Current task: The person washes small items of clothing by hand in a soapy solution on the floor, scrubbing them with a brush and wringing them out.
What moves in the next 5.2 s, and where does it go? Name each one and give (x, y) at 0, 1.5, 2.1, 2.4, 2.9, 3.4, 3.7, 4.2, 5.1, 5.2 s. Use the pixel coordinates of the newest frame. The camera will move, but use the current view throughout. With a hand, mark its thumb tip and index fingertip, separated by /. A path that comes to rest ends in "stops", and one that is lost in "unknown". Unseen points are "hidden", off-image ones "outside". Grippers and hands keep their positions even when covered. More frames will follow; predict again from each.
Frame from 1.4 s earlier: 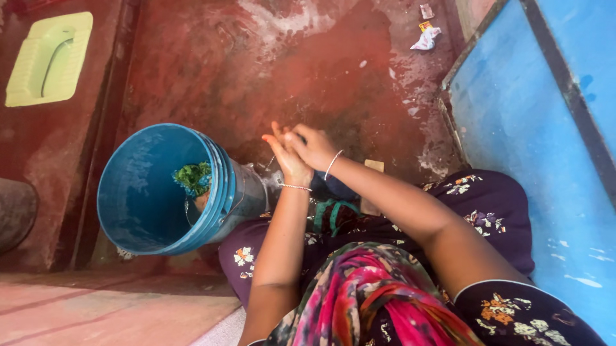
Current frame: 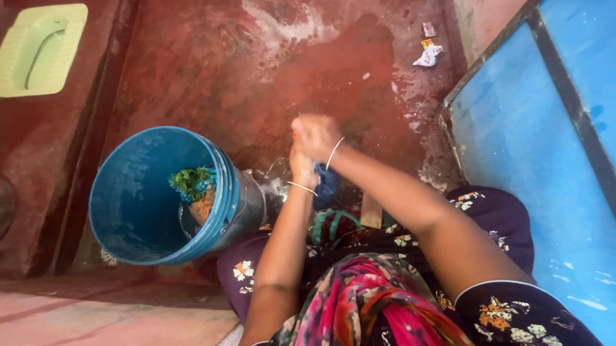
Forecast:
small blue garment with turquoise print: (325, 183) (325, 151) (310, 153) (308, 147) (313, 137) (304, 149) (284, 153) (295, 152) (335, 139) (336, 146)
left hand: (300, 136)/(305, 134) (272, 141)/(297, 121) (265, 138)/(295, 118) (261, 139)/(285, 133) (300, 135)/(308, 132) (286, 140)/(302, 131) (285, 141)/(299, 134) (295, 147)/(302, 148) (316, 144)/(299, 118) (313, 138)/(309, 130)
right hand: (296, 127)/(300, 132) (284, 168)/(289, 137) (337, 140)/(327, 147) (344, 123)/(319, 129) (328, 110)/(325, 99) (291, 120)/(305, 124) (281, 160)/(296, 159) (294, 163)/(304, 160) (317, 110)/(321, 122) (319, 109)/(324, 121)

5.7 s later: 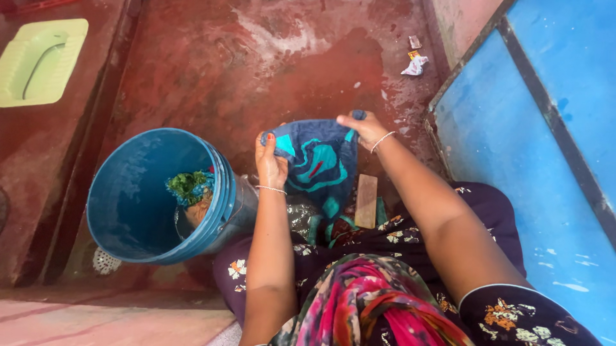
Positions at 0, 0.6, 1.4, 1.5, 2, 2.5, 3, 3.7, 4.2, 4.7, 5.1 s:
small blue garment with turquoise print: (317, 161) (323, 159) (329, 183) (332, 180) (326, 171) (320, 167) (327, 160) (325, 201) (331, 178) (319, 213) (313, 166)
left hand: (271, 134)/(270, 129) (292, 149)/(294, 144) (299, 146)/(308, 145) (306, 145)/(316, 141) (282, 139)/(297, 154) (323, 148)/(315, 143) (289, 133)/(301, 142) (287, 142)/(304, 144) (284, 143)/(292, 153) (291, 142)/(298, 152) (273, 137)/(284, 148)
right hand: (341, 117)/(346, 121) (320, 119)/(320, 120) (294, 143)/(306, 148) (301, 134)/(312, 144) (320, 120)/(324, 134) (339, 113)/(328, 133) (358, 105)/(346, 124) (284, 148)/(288, 148) (288, 164)/(285, 158) (292, 167)/(289, 148) (349, 113)/(336, 117)

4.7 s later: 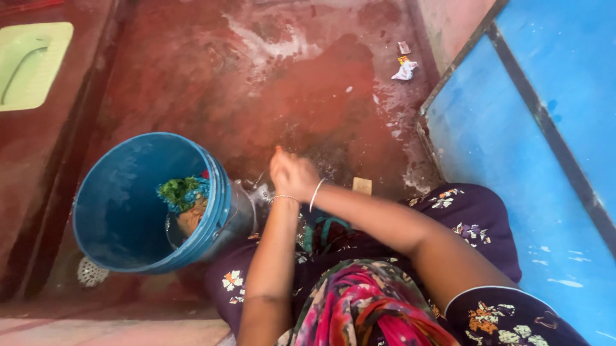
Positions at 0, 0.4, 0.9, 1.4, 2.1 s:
small blue garment with turquoise print: (310, 217) (302, 169) (306, 179) (316, 171) (312, 204)
left hand: (279, 146)/(286, 156) (260, 142)/(272, 153) (245, 147)/(266, 152) (256, 146)/(270, 162) (269, 145)/(281, 161)
right hand: (280, 171)/(276, 153) (336, 115)/(323, 119) (296, 136)/(298, 151) (266, 175)/(280, 179) (281, 159)/(285, 162)

